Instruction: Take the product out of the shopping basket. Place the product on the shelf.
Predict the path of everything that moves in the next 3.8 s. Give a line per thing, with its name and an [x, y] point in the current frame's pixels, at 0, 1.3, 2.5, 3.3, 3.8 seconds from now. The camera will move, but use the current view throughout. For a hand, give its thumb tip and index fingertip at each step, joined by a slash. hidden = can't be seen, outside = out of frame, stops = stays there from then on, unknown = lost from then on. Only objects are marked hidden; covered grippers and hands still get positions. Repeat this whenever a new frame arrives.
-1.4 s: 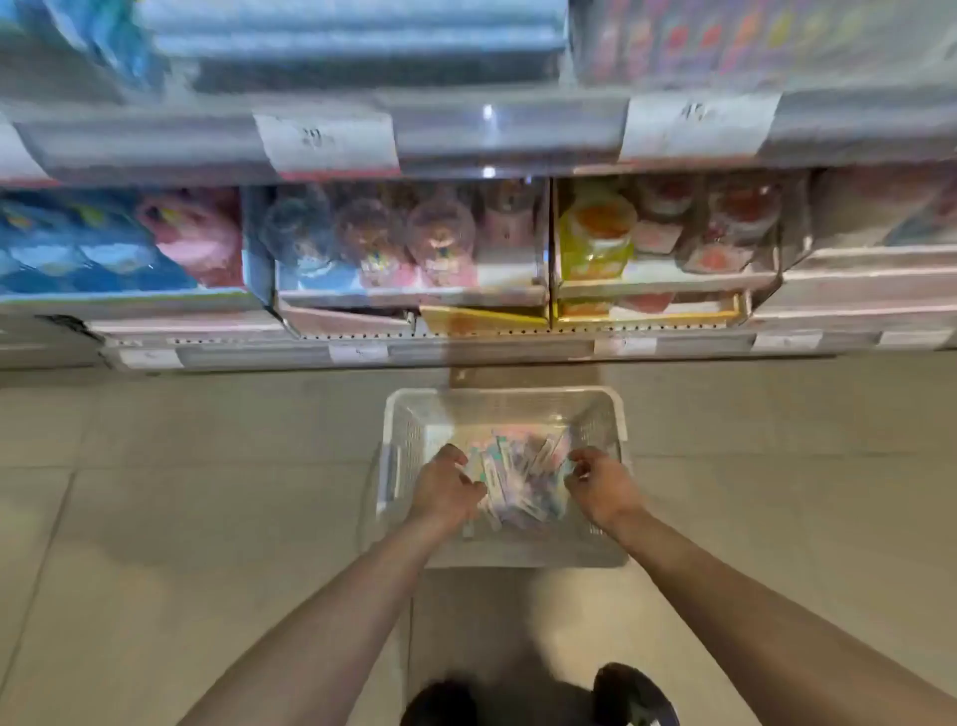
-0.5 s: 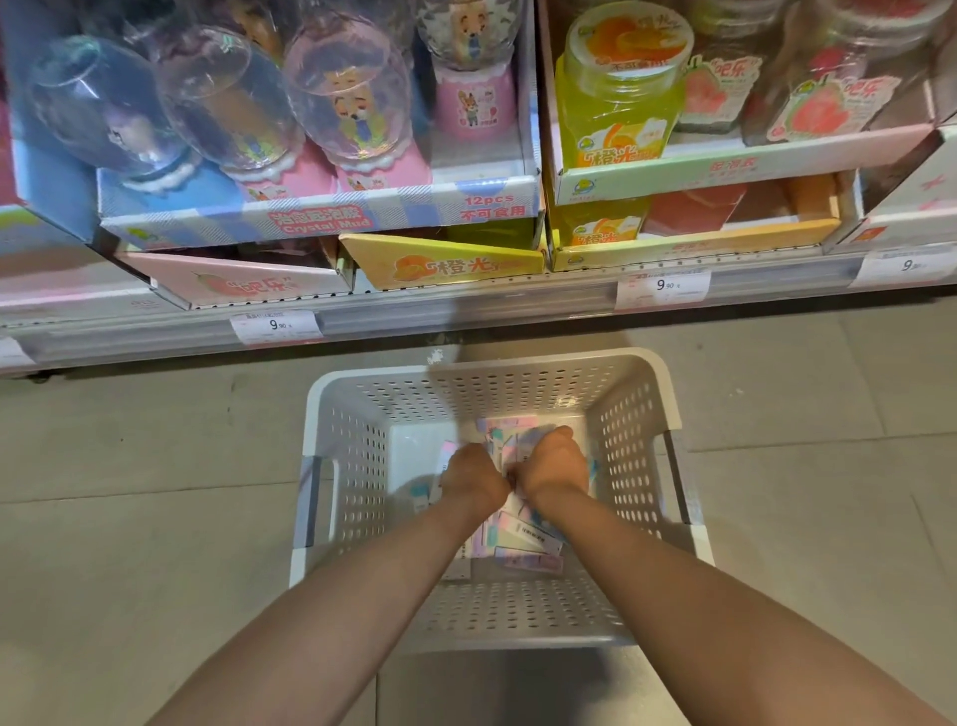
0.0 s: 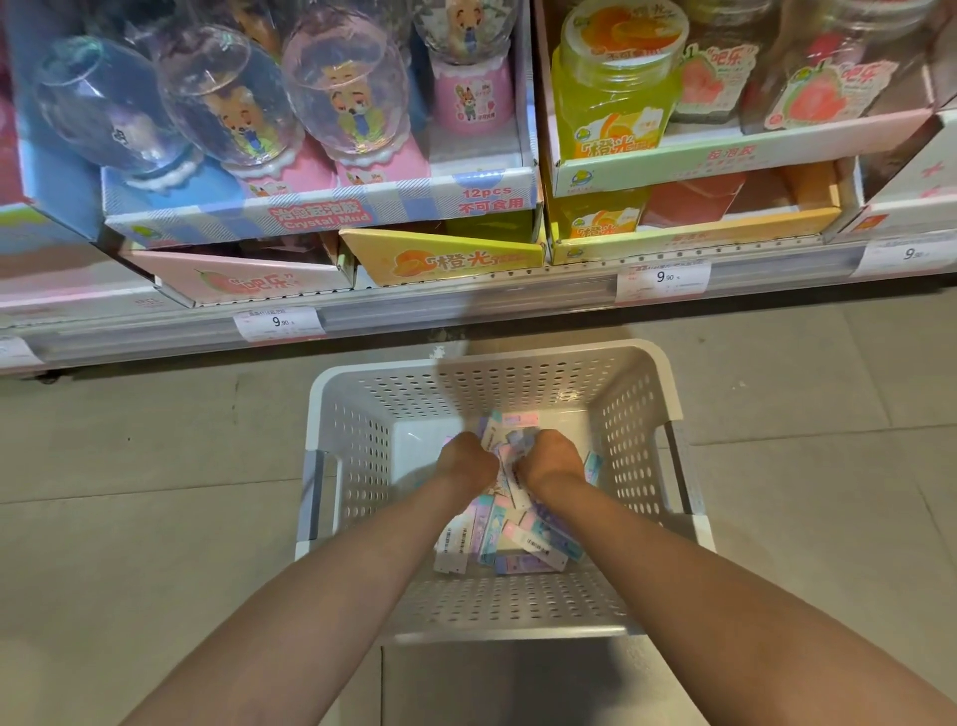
left hand: [490, 457]/[488, 456] [513, 458]/[487, 450] [437, 339]/[441, 349] unknown
right hand: [523, 454]/[526, 451] [511, 465]/[517, 450] [512, 273]/[555, 314] unknown

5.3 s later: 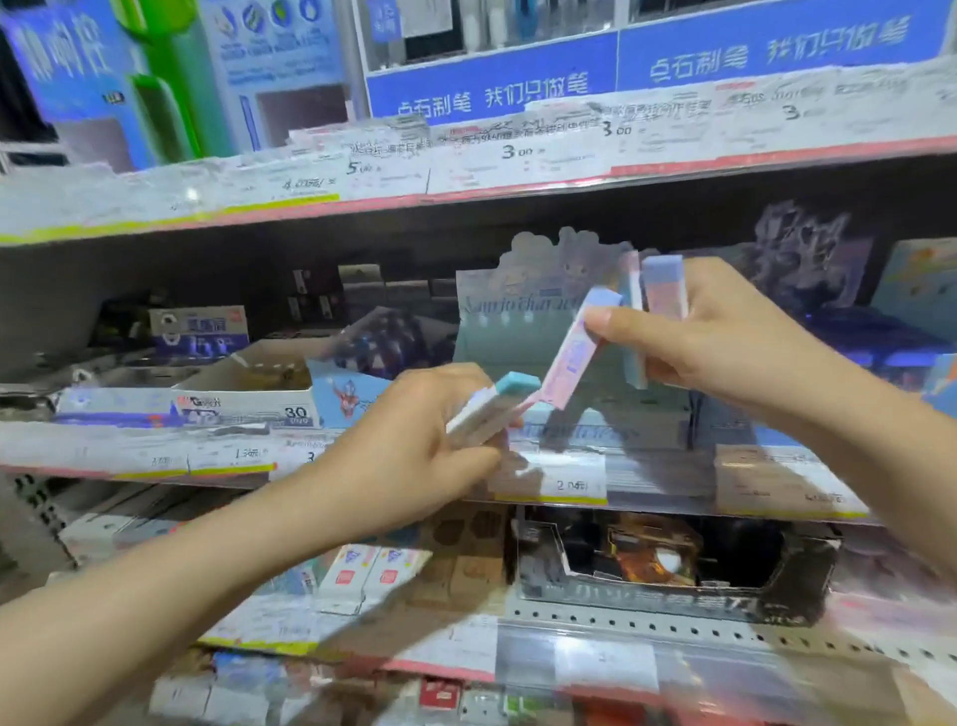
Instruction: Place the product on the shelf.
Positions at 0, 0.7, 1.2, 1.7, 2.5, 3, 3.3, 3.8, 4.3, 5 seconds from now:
pink stick eraser with lavender tip: [579, 349] [481, 326] [474, 332] [478, 344] [475, 346] hidden hidden hidden hidden hidden
blue stick eraser with pink tip: [634, 322] hidden hidden hidden [513, 343] [454, 319] [432, 324] [474, 315] [475, 339] [455, 351]
pink stick eraser with lavender tip: [665, 299] [509, 288] [498, 299] [507, 311] [526, 313] [503, 306] [501, 300] [526, 287] [518, 312] [524, 313]
purple stick eraser with teal tip: [490, 409] [435, 439] [430, 431] [434, 429] [432, 422] [393, 331] [392, 332] [429, 423] [439, 450] [429, 405]
left hand: [500, 443]/[503, 449] [421, 446]/[494, 390] [419, 441]/[490, 398] [418, 436]/[488, 395] [421, 432]/[481, 392] [453, 357]/[462, 361] [448, 354]/[454, 355] [414, 433]/[474, 385] [416, 447]/[485, 383] [432, 405]/[460, 400]
right hand: [584, 311]/[603, 348] [470, 304]/[478, 288] [463, 308]/[468, 293] [478, 321]/[464, 310] [488, 342]/[468, 330] [439, 324]/[461, 363] [428, 324]/[430, 329] [473, 314]/[473, 275] [472, 333]/[466, 308] [467, 286]/[464, 307]

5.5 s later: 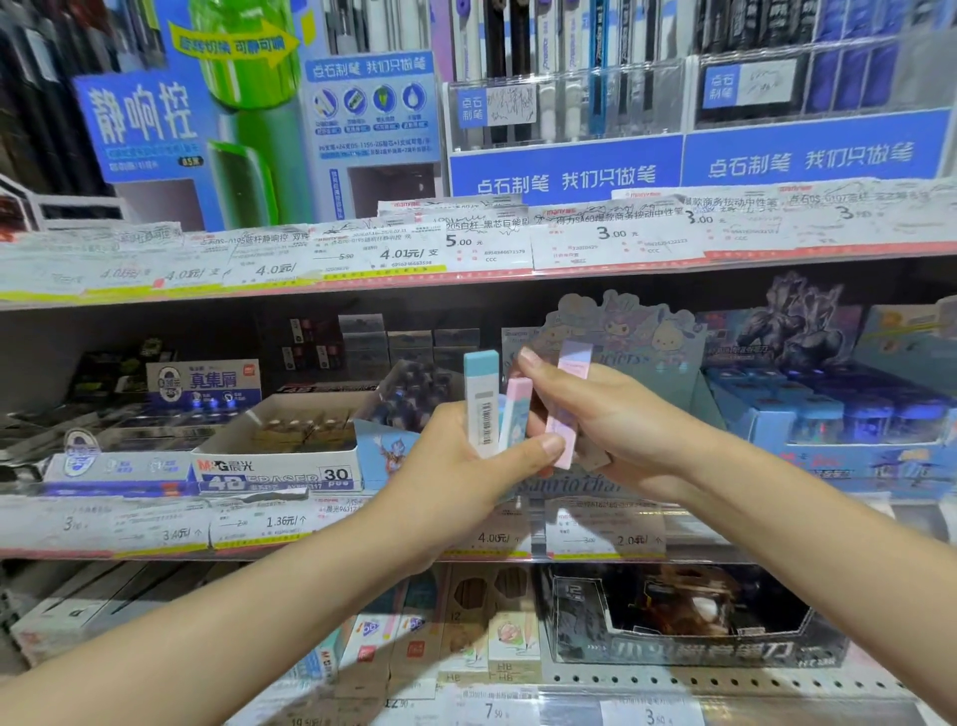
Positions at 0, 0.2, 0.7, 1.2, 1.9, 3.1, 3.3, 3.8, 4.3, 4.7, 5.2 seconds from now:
pink stick eraser with lavender tip: [567, 404] [549, 407] [541, 380] [526, 398] [526, 412] hidden hidden hidden hidden hidden hidden
pink stick eraser with lavender tip: hidden hidden [598, 341] [575, 364] [581, 388] [527, 401] [523, 402] [526, 402] [525, 413] stops
blue stick eraser with pink tip: [513, 419] [501, 420] [496, 469] hidden hidden hidden hidden hidden hidden hidden hidden
purple stick eraser with teal tip: [481, 406] [469, 406] [476, 485] [493, 512] [488, 508] [490, 499] hidden hidden hidden hidden [481, 487]
left hand: [567, 435]/[553, 449] [542, 435]/[534, 447] [473, 485]/[530, 430] [474, 509]/[537, 439] [465, 515]/[531, 447] [468, 513]/[531, 451] [471, 514]/[531, 454] [468, 513]/[532, 454] [470, 514]/[530, 454] [469, 511]/[534, 454] [484, 492]/[534, 438]
right hand: [509, 357]/[522, 431] [528, 370]/[517, 376] [535, 369]/[547, 337] [517, 387]/[526, 362] [554, 326]/[521, 385] [495, 386]/[519, 358] [493, 387]/[508, 361] [533, 397]/[510, 363] [571, 396]/[505, 373] [574, 399]/[510, 373] [573, 406]/[517, 356]

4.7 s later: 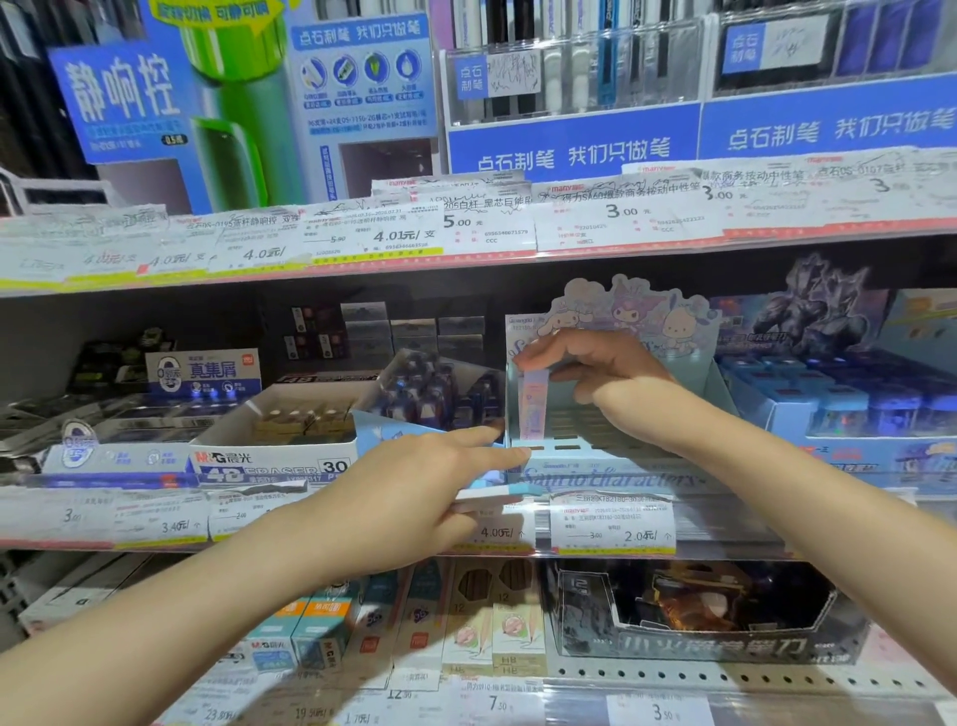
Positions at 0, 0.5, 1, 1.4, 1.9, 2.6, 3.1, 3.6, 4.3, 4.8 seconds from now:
blue stick eraser with pink tip: hidden hidden [494, 445] [551, 397] [541, 402] [532, 413] stops
purple stick eraser with teal tip: hidden [483, 481] [463, 424] [447, 428] [490, 503] [489, 499] [487, 494] [505, 436] [550, 415] [585, 353]
purple stick eraser with teal tip: hidden hidden hidden hidden hidden hidden hidden hidden [470, 444] [495, 477]
left hand: [470, 505]/[538, 446] [486, 486]/[538, 430] [541, 488]/[534, 491] [509, 436]/[518, 466] [476, 500]/[535, 435] [488, 504]/[537, 442] [492, 500]/[542, 441] [545, 481]/[555, 514] [579, 447]/[530, 460] [530, 496]/[550, 435]
right hand: [581, 389]/[514, 362] [579, 397]/[521, 344] [489, 433]/[487, 399] [550, 347]/[553, 332] [526, 368]/[530, 359] [517, 376]/[524, 395] [549, 361]/[516, 393] [502, 453]/[487, 401] [563, 402]/[536, 338] [569, 346]/[591, 302]

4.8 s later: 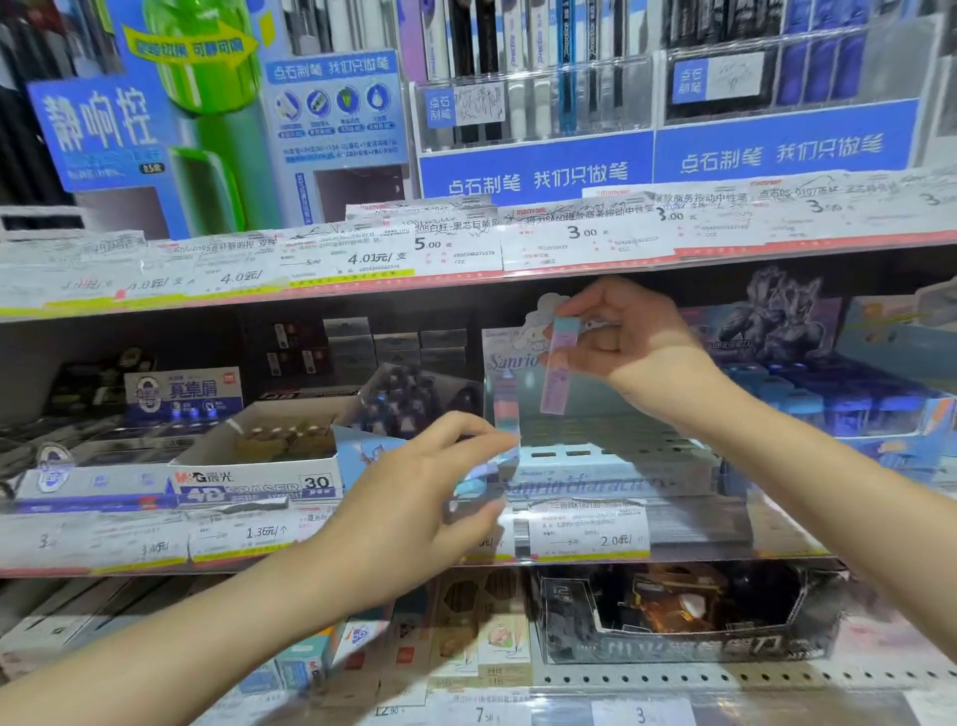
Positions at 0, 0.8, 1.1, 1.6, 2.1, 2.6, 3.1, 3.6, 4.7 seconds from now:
purple stick eraser with teal tip: [558, 365] [538, 387] [537, 399] [535, 399] hidden hidden hidden hidden hidden
purple stick eraser with teal tip: [473, 488] [478, 510] [476, 510] [474, 489] [473, 466] [524, 454] [563, 351] [543, 383] hidden
pink stick eraser with lavender tip: hidden hidden hidden hidden [497, 447] [493, 512] [479, 421] [491, 439] [468, 436]
left hand: [507, 505]/[526, 445] [495, 534]/[530, 471] [491, 531]/[534, 468] [496, 520]/[533, 459] [519, 516]/[552, 492] [534, 465]/[567, 494] [508, 404]/[530, 427] [505, 433]/[544, 416] [499, 415]/[520, 451]
right hand: [542, 358]/[561, 317] [525, 378]/[532, 360] [546, 348]/[537, 388] [530, 353]/[548, 383] [510, 400]/[492, 394] [519, 410]/[513, 401] [551, 344]/[561, 288] [538, 377]/[530, 346] [477, 406]/[469, 412]

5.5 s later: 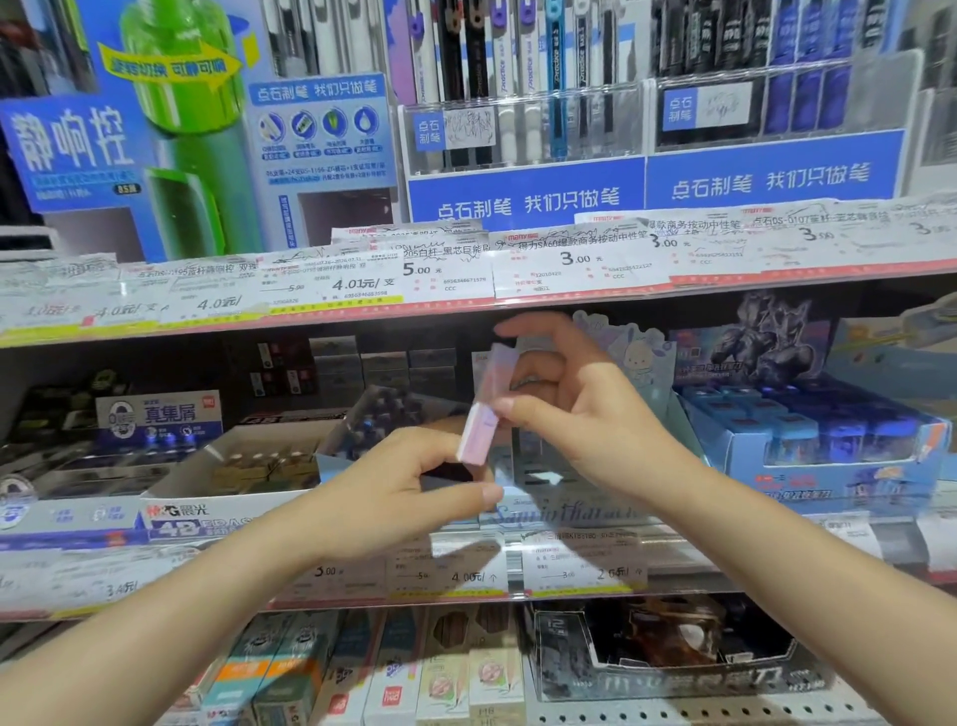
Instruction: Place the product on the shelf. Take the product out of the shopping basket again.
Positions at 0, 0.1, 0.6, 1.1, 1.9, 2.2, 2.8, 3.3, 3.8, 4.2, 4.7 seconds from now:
pink stick eraser with lavender tip: [486, 406] [517, 385] [534, 417] [529, 435] [532, 439] [532, 439] hidden hidden hidden hidden hidden
left hand: [509, 484]/[493, 502] [508, 504]/[493, 510] [508, 528]/[465, 530] [508, 528]/[520, 485] [525, 566]/[541, 483] [575, 536]/[556, 480] outside outside outside outside outside
right hand: [490, 403]/[495, 343] [519, 383]/[521, 331] [534, 412]/[534, 380] [535, 423]/[518, 406] [559, 409]/[523, 375] [618, 460]/[586, 414] outside outside outside outside outside

